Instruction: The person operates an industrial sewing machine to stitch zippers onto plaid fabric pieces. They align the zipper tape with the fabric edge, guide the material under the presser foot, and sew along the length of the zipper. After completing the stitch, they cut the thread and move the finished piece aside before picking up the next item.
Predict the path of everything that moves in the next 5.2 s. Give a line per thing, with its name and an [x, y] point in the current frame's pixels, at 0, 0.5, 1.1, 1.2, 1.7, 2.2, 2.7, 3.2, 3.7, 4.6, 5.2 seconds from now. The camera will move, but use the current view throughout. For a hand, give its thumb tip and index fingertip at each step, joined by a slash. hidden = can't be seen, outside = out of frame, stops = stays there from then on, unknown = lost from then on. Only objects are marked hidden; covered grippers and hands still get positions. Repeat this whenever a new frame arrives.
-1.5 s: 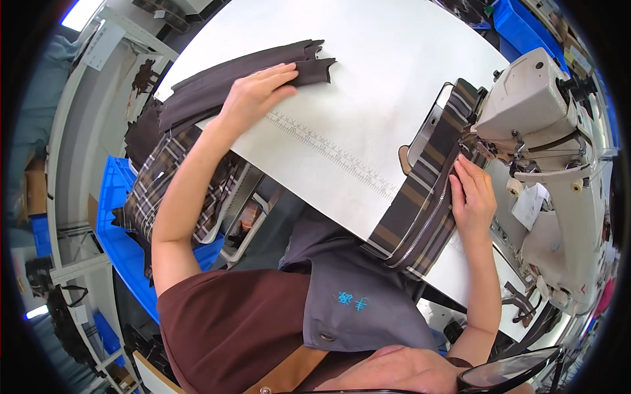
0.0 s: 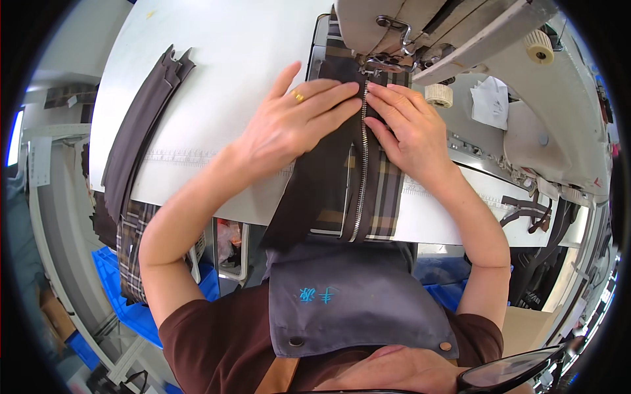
dark brown fabric strip: [317, 158] [326, 155] [324, 154] [324, 155] [328, 156] stops
left hand: [319, 123]/[353, 101] [328, 107]/[360, 91] [325, 103]/[359, 92] [321, 105]/[359, 91] [327, 117]/[363, 95] [306, 108]/[360, 87] [307, 107]/[364, 86] [310, 108]/[364, 86] [330, 115]/[365, 88] [343, 119]/[366, 91] [326, 115]/[366, 93]
right hand: [371, 121]/[371, 97] [370, 123]/[370, 100] [369, 124]/[370, 98] [370, 124]/[372, 94] [369, 128]/[375, 81] [516, 166]/[532, 139] [611, 196]/[608, 186] [484, 142]/[489, 124] [398, 103]/[379, 80] [402, 97]/[413, 94] [388, 108]/[371, 86]

